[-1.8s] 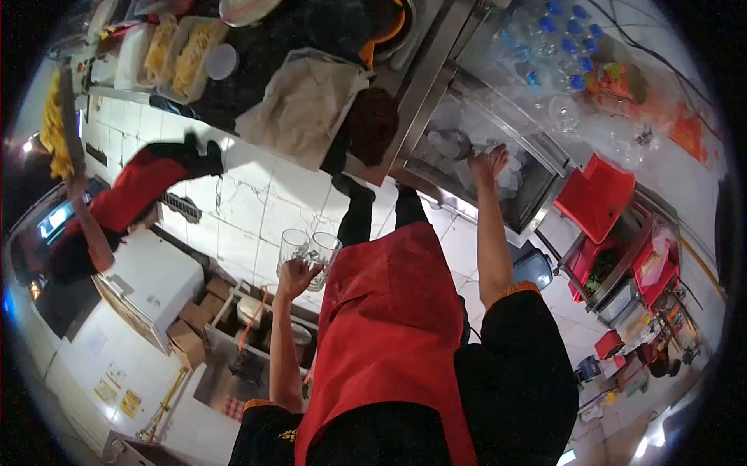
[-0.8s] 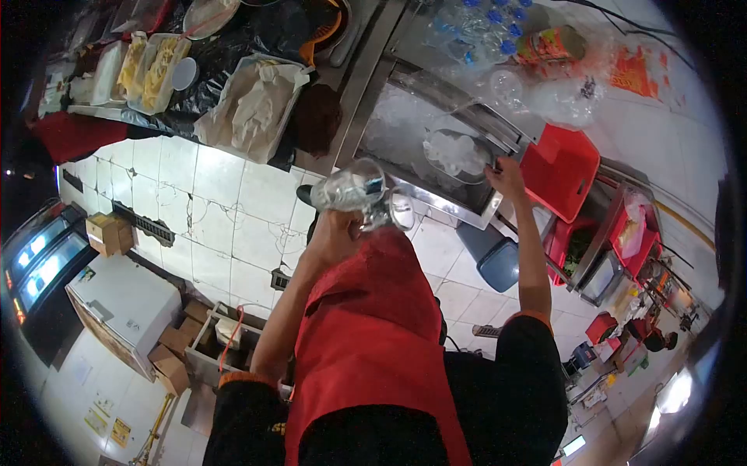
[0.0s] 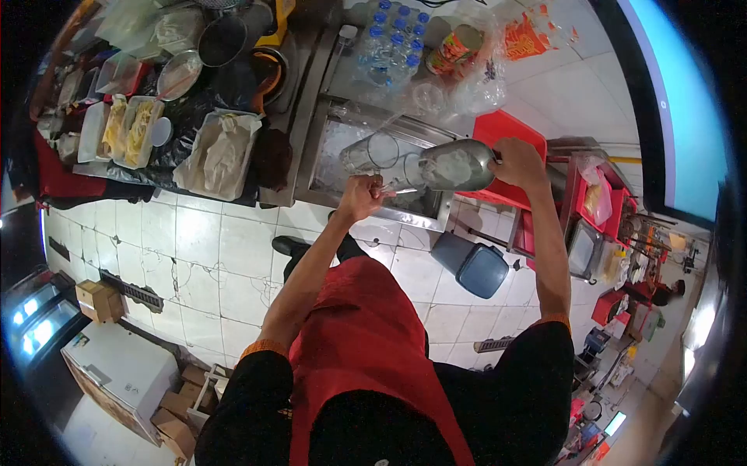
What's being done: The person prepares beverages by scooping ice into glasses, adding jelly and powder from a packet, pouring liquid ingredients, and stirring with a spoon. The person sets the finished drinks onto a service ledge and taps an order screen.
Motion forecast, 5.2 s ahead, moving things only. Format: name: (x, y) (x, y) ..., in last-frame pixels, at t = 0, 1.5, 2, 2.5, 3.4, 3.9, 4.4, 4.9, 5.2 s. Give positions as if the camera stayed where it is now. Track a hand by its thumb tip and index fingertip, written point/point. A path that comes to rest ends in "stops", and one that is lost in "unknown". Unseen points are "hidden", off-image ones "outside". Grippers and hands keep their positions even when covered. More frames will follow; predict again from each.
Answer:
clear glass mug: (369, 154) (188, 327) (153, 323) (103, 285) (53, 186) (45, 176) (48, 157) (46, 136) (48, 129)
clear glass mug: (405, 172) (220, 315) (175, 314) (117, 275) (59, 191) (52, 176) (53, 162) (47, 148) (49, 143)
steel ice bin lid: (391, 116) hidden (360, 166) (338, 147) stops
metal ice scoop: (455, 165) (353, 166) hidden hidden hidden hidden hidden hidden hidden
blue plastic spoon: hidden hidden hidden hidden hidden (76, 99) (82, 96) (89, 93) (89, 92)
left hand: (383, 189)/(373, 192) (214, 330)/(206, 334) (168, 329)/(168, 333) (114, 288)/(116, 298) (57, 197)/(56, 206) (48, 183)/(46, 193) (49, 171)/(47, 173) (44, 152)/(43, 157) (46, 146)/(45, 150)
right hand: (494, 162)/(499, 153) (373, 155)/(374, 132) (342, 226)/(345, 216) (143, 211)/(149, 205) (77, 131)/(84, 127) (77, 101)/(82, 98) (95, 85)/(99, 84) stops

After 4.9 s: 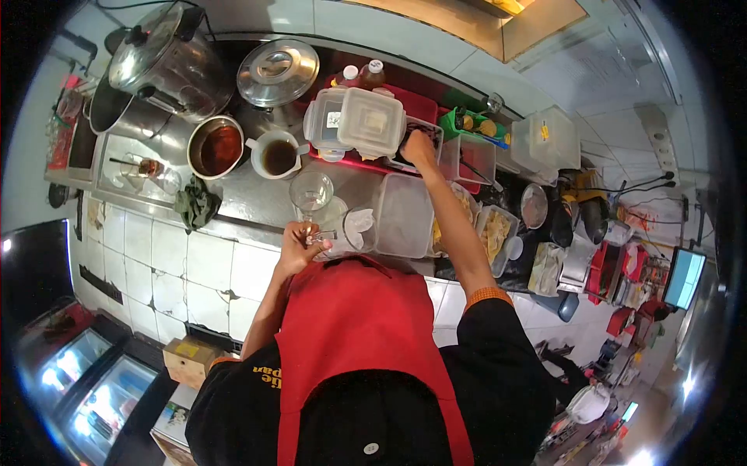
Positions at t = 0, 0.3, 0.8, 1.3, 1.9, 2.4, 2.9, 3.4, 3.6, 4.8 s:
clear glass mug: (310, 196) (311, 181) (325, 173) (340, 164) (338, 162) (336, 163) (330, 159) (321, 156) (303, 165) (301, 161)
clear glass mug: (351, 233) (349, 222) (360, 215) (374, 203) (368, 202) (361, 202) (356, 201) (349, 200) (341, 209) (336, 204)
blue plastic spoon: (403, 149) (406, 149) (416, 158) (444, 151) (402, 186) (385, 195) (381, 199) (421, 165) (434, 150) (407, 157)
left hand: (331, 238)/(307, 242) (328, 223)/(305, 226) (339, 215)/(313, 215) (358, 201)/(335, 206) (341, 188)/(337, 193) (332, 184)/(333, 189) (325, 188)/(318, 181) (313, 196)/(308, 184) (297, 208)/(288, 188) (302, 206)/(285, 194)
right hand: (405, 145)/(412, 139) (410, 146)/(415, 144) (425, 157)/(428, 162) (462, 158)/(462, 166) (422, 202)/(421, 191) (411, 214)/(410, 198) (412, 212)/(409, 199) (436, 195)/(434, 177) (452, 168)/(448, 159) (420, 153)/(423, 152)

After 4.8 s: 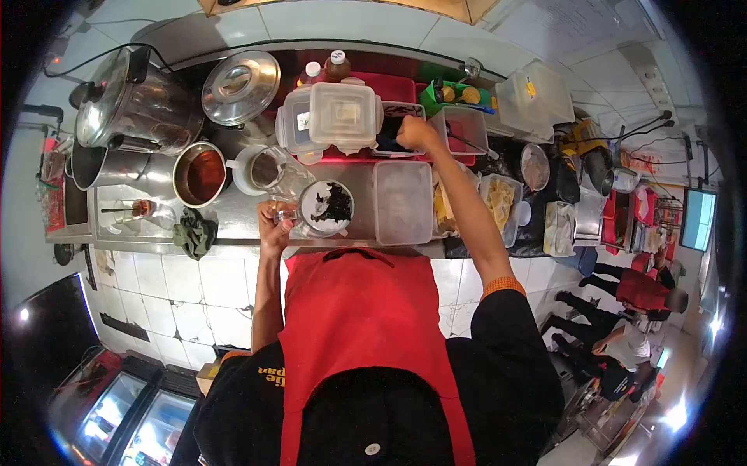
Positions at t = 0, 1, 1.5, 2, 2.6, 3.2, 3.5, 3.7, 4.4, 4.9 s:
clear glass mug: (278, 172) (300, 163) (296, 165) (280, 173) (275, 177) (278, 173) (273, 175) (275, 174) (274, 176) (267, 179)
clear glass mug: (323, 209) (342, 197) (333, 202) (322, 201) (313, 210) (314, 204) (310, 206) (310, 205) (310, 203) (300, 205)
blue plastic spoon: (391, 142) (382, 172) (360, 187) (411, 137) (387, 136) hidden hidden hidden (400, 128) (399, 122)
left hand: (289, 219)/(270, 210) (312, 198)/(309, 202) (297, 201)/(299, 196) (283, 210)/(287, 207) (272, 221)/(271, 211) (276, 215)/(274, 209) (271, 226)/(270, 210) (275, 222)/(273, 210) (273, 215)/(274, 211) (263, 218)/(265, 204)
right hand: (404, 135)/(407, 134) (419, 180)/(412, 177) (397, 201)/(385, 189) (435, 153)/(429, 153) (401, 129)/(401, 124) (388, 127)/(386, 126) (384, 126)/(382, 126) (383, 126)/(380, 125) (409, 128)/(405, 131) (475, 190)/(456, 194)

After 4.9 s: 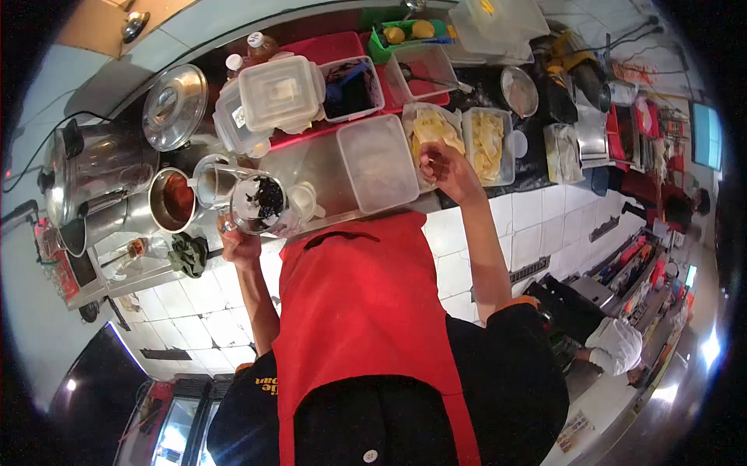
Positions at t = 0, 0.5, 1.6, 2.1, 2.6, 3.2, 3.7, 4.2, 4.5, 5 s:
clear glass mug: (222, 189) (219, 192) (225, 193) (210, 252) (236, 225) (240, 218) (234, 224) stops
clear glass mug: (260, 204) (260, 209) (272, 209) (249, 245) (266, 210) (276, 205) stops
small translucent measuring cup: (302, 200) (302, 200) (302, 200) (302, 200) (316, 167) (321, 158) stops
whitish rectangular plastic lid: (279, 94) (279, 94) (279, 94) (279, 94) (279, 94) (279, 94) (277, 101) (360, 65) (347, 84) (345, 86)
clear clip lid with label: hidden hidden hidden hidden hidden hidden (173, 136) (173, 136) (243, 99) (212, 106)
left hand: (227, 230)/(228, 214) (221, 234)/(226, 210) (239, 240)/(235, 226) (237, 266)/(238, 266) (270, 227)/(270, 239) (275, 222)/(271, 223) (265, 251)/(253, 244) (258, 168)/(243, 145) (295, 130)/(288, 98) (277, 126)/(260, 95)
right hand: (444, 136)/(424, 145) (442, 239)/(444, 242) (428, 240)/(424, 233) (296, 230)/(279, 184) (300, 190)/(284, 160) (293, 181)/(290, 162) (284, 132)/(278, 120) (361, 88)/(360, 85) (349, 113)/(345, 105) (310, 106)/(319, 109)

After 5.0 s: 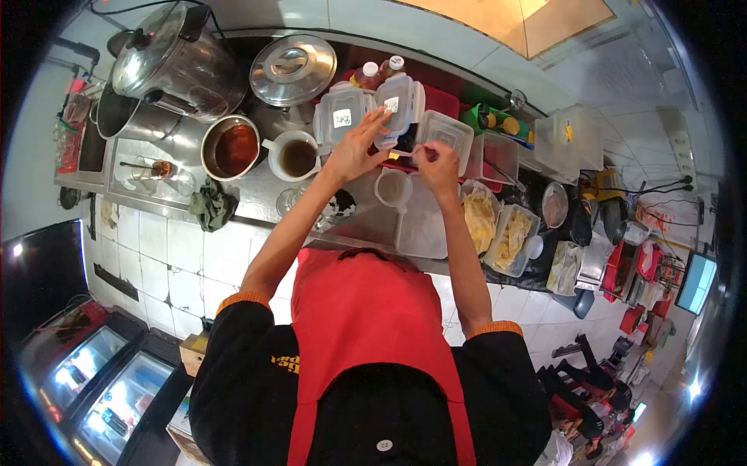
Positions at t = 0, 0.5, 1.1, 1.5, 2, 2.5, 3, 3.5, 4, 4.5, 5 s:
clear clip lid with label: (394, 106) (385, 109) (380, 109) (377, 110) (374, 107) (375, 107) (376, 106) (381, 103) (395, 108) (406, 111) (403, 118)
small metal ladle: (406, 153) (422, 139) (422, 125) (416, 131) (379, 177) (347, 207) (338, 224) (349, 214) (425, 141) hidden hidden
left hand: (387, 146)/(392, 114) (381, 137)/(376, 117) (377, 136)/(369, 125) (376, 136)/(368, 124) (374, 135)/(359, 130) (374, 138)/(357, 134) (373, 138)/(357, 135) (374, 137)/(358, 134) (382, 143)/(386, 116) (399, 153)/(407, 119) (413, 156)/(420, 126)
right hand: (415, 144)/(418, 150) (437, 130)/(442, 134) (479, 108)/(478, 116) (483, 112)/(479, 120) (448, 150)/(447, 156) (386, 204)/(388, 207) (371, 262)/(375, 262) (398, 238)/(398, 237) (463, 153)/(463, 153) (461, 114)/(463, 115) (501, 215)/(504, 211)

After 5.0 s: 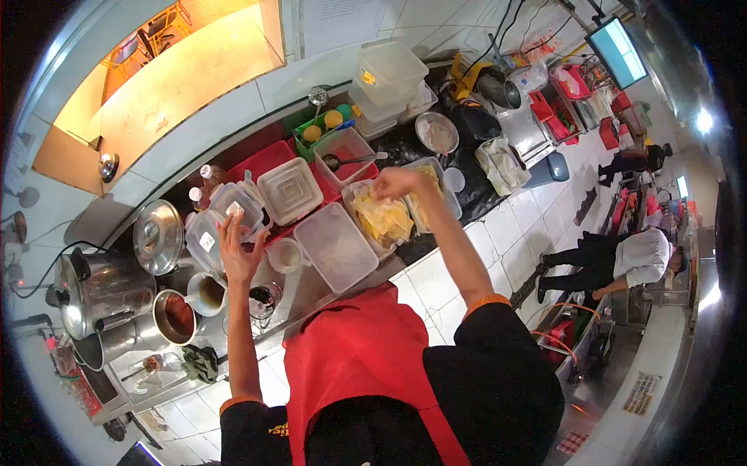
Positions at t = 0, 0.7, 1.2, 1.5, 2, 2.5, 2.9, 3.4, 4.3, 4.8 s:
stack of translucent plastic containers: (388, 79) (388, 79) (379, 84) (377, 80) (412, 85) (470, 135) (478, 140) (482, 147) (479, 146) (426, 112)
shallow translucent lidded container: (376, 122) (376, 122) (376, 122) (376, 122) (376, 122) (376, 122) (375, 113) (381, 111) (385, 106) (411, 39)
left hand: (261, 230)/(242, 209) (370, 170)/(365, 162) (364, 92)/(366, 104) (365, 86)/(369, 90) (391, 98)/(391, 103) (438, 112)/(426, 123) (383, 134)/(371, 100) (407, 117)/(375, 94) (389, 126)/(374, 88) (409, 64)/(385, 16)
right hand: (377, 196)/(381, 190) (396, 140)/(399, 131) (422, 98)/(406, 98) (415, 87)/(396, 92) (442, 106)/(429, 104) (469, 153)/(462, 145) (482, 155)/(469, 146) (479, 159)/(471, 151) (469, 158)/(465, 148) (440, 124)/(426, 120)

